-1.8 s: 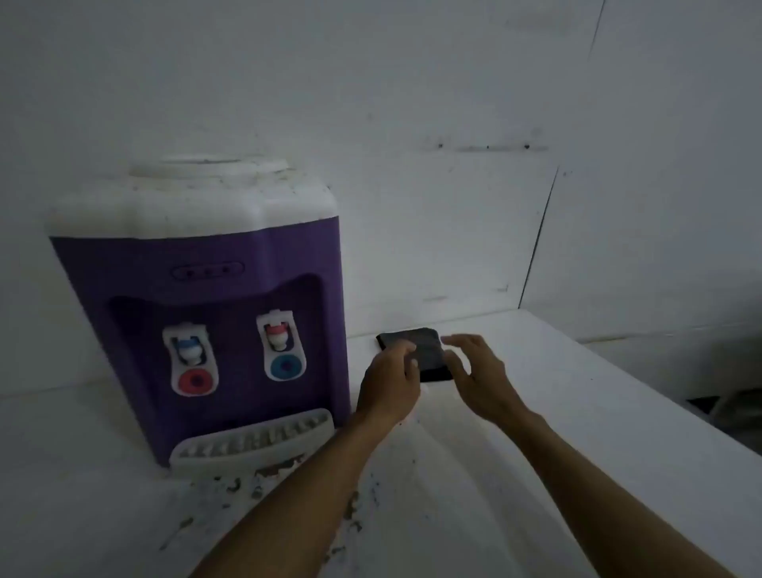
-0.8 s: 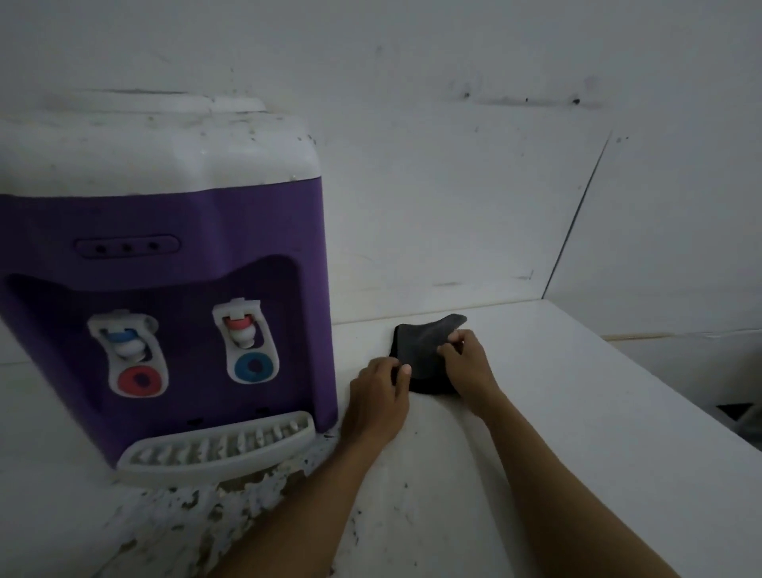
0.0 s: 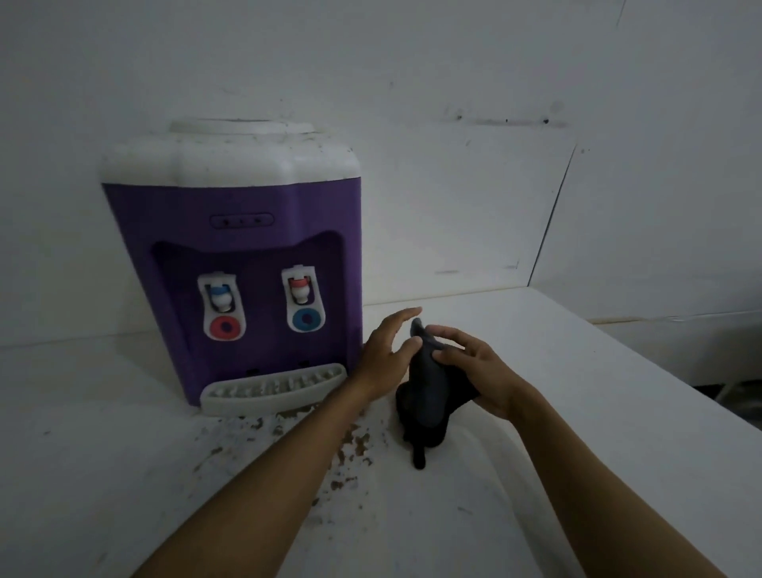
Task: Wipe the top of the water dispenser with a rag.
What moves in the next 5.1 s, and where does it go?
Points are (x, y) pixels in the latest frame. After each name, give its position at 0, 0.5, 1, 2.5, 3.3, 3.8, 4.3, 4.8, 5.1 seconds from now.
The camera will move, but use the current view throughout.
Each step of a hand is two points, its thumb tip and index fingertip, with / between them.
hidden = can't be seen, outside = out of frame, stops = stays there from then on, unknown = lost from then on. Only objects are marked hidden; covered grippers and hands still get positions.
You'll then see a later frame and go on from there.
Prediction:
dark gray rag: (430, 391) (416, 411) (419, 368) (388, 146) (253, 92) (261, 81) (254, 73) (240, 62) (222, 64)
left hand: (417, 338)/(424, 311) (427, 356)/(407, 368) (404, 321)/(409, 326) (364, 176)/(360, 187) (241, 184)/(235, 167) (218, 163)/(226, 162) (206, 151)/(215, 148) (194, 142)/(206, 139) (192, 140)/(206, 142)
right hand: (434, 354)/(424, 331) (443, 371)/(434, 349) (428, 351)/(429, 346) (398, 172)/(380, 183) (286, 170)/(281, 129) (294, 145)/(290, 121) (300, 134)/(289, 116) (287, 117)/(270, 100) (270, 123)/(250, 101)

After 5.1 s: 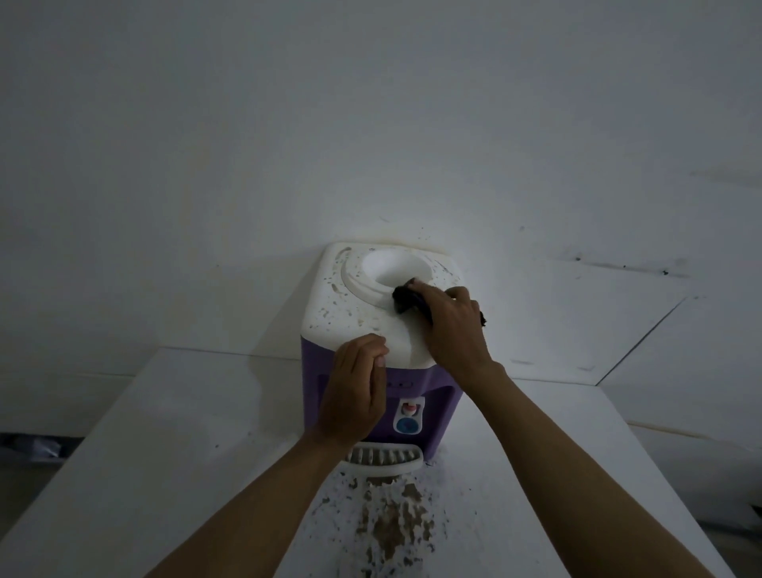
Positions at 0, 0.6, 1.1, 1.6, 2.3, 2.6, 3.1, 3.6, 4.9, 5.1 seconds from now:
dark gray rag: (411, 300) (389, 321) (391, 327) (389, 333) (415, 352) (403, 360) (395, 356) (377, 330) (365, 311) (362, 317)
left hand: (380, 353)/(385, 344) (374, 348)/(379, 339) (358, 341)/(364, 336) (354, 341)/(362, 334) (348, 344)/(356, 335) (371, 359)/(374, 354) (373, 343)/(370, 337) (411, 359)/(399, 328) (391, 328)/(386, 317) (381, 341)/(379, 320)
right hand: (425, 309)/(413, 287) (396, 335)/(385, 309) (397, 338)/(392, 310) (397, 344)/(392, 317) (404, 372)/(408, 337) (391, 387)/(390, 347) (403, 355)/(394, 316) (426, 315)/(414, 306) (412, 317)/(403, 311) (407, 330)/(402, 320)

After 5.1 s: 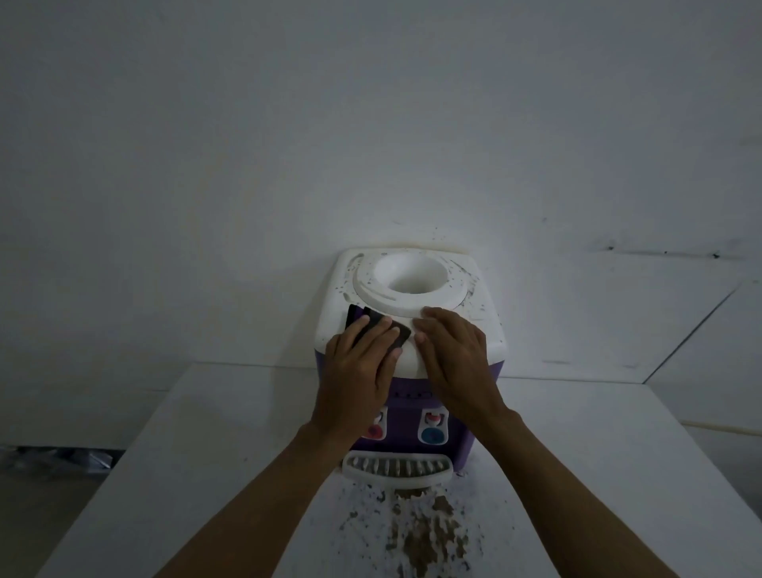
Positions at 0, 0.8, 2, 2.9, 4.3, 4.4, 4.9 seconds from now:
dark gray rag: (374, 325) (384, 296) (371, 309) (348, 314) (337, 316) (328, 317) (339, 329)
left hand: (395, 349)/(392, 326) (402, 319)/(406, 305) (387, 328)/(393, 320) (364, 335)/(368, 321) (333, 318)/(341, 309) (340, 332)/(346, 320) (347, 281)/(352, 292)
right hand: (422, 336)/(416, 326) (423, 329)/(418, 323) (417, 331)/(412, 317) (416, 326)/(415, 314) (396, 313)/(393, 307) (393, 315)/(393, 307) (388, 310)/(389, 303)

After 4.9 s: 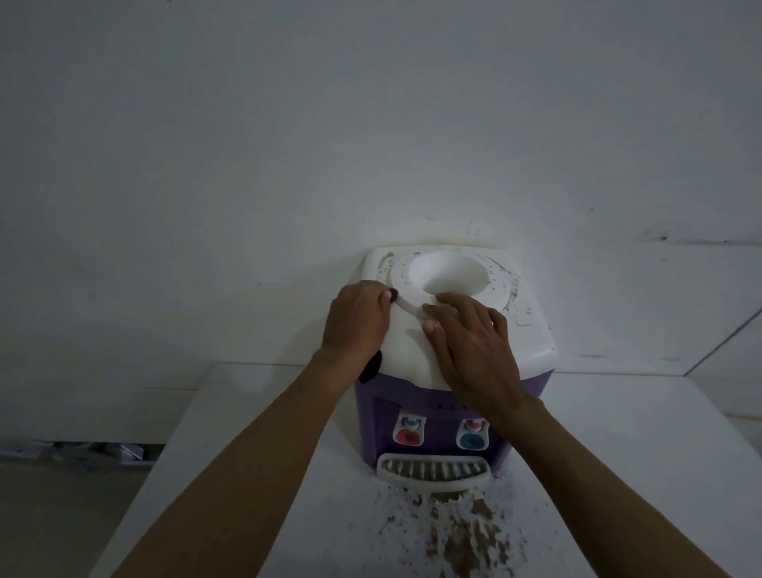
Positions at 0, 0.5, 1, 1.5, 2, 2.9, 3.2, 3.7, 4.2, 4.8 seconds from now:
dark gray rag: (374, 338) (372, 324) (363, 343) (386, 325) (382, 315) (363, 328) (369, 310) (361, 296) (376, 290) (386, 276)
left hand: (380, 288)/(385, 298) (382, 330)/(384, 320) (368, 291)/(374, 296) (407, 272)/(409, 279) (410, 275)/(414, 274) (377, 283)/(382, 280) (373, 310)/(385, 302) (372, 256)/(375, 267) (378, 293)/(386, 283) (394, 245)/(396, 263)
right hand: (431, 322)/(428, 311) (425, 322)/(425, 309) (423, 314)/(422, 308) (434, 307)/(434, 290) (425, 305)/(426, 287) (419, 309)/(423, 293) (419, 308)/(423, 291) (402, 301)/(409, 291) (408, 290)/(413, 279) (416, 286)/(418, 281)

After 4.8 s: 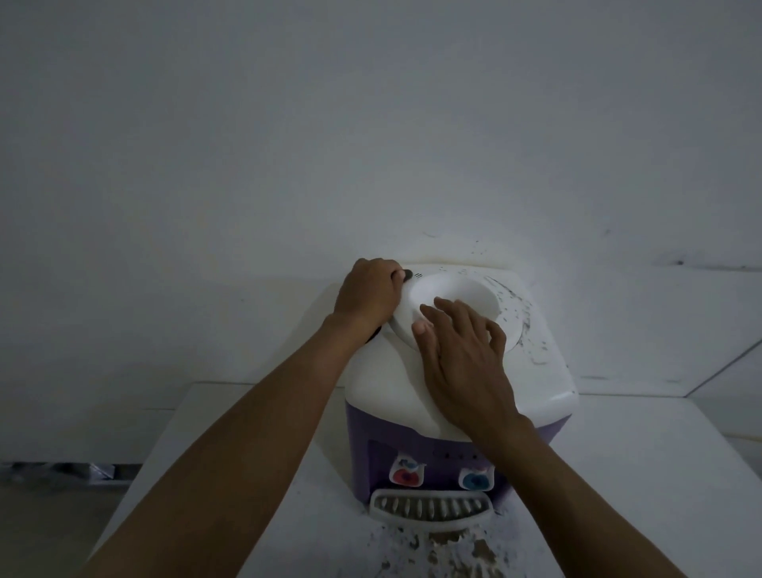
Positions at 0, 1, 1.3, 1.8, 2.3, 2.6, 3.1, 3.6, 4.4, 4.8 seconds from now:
dark gray rag: (386, 300) (365, 291) (363, 315) (374, 273) (377, 290) (366, 290) (353, 340) (375, 364) (382, 392) (353, 381)
left hand: (395, 267)/(397, 286) (367, 266)/(364, 284) (383, 277)/(392, 284) (394, 254)/(387, 264) (397, 265)/(402, 267) (381, 260)/(383, 265) (372, 309)/(383, 303) (379, 369)/(391, 357) (363, 353)/(360, 340) (321, 340)/(342, 341)
right hand: (425, 322)/(423, 311) (425, 323)/(424, 312) (421, 324)/(422, 312) (426, 323)/(427, 315) (425, 324)/(424, 315) (427, 323)/(423, 316) (426, 325)/(422, 322) (442, 324)/(427, 321) (412, 366)/(399, 343) (330, 402)/(356, 355)

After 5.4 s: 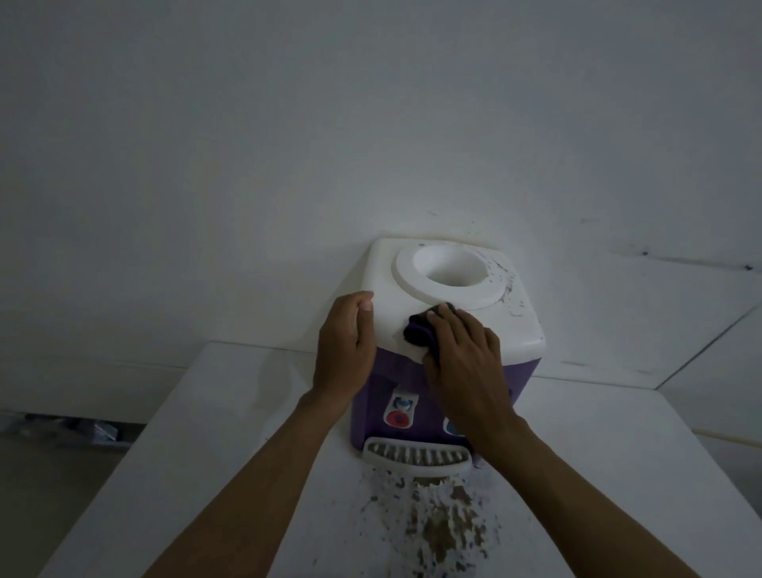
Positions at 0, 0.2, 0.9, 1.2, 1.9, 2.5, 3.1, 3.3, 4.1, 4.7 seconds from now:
dark gray rag: (426, 330) (389, 323) (433, 315) (450, 330) (477, 343) (496, 335) (455, 317) (455, 306) (498, 322) (504, 320)
left hand: (362, 302)/(370, 294) (367, 307)/(374, 298) (416, 301)/(422, 293) (411, 300)/(416, 293) (419, 304)/(423, 299) (446, 298)/(444, 305) (431, 292)/(439, 293) (433, 293)/(439, 291) (457, 307)/(448, 302) (481, 300)/(476, 310)
right hand: (426, 354)/(434, 321) (388, 333)/(392, 311) (433, 324)/(431, 297) (453, 349)/(450, 315) (478, 367)/(480, 326) (498, 350)/(494, 318) (456, 335)/(445, 304) (458, 309)/(454, 280) (507, 326)/(492, 301) (511, 318)/(495, 292)

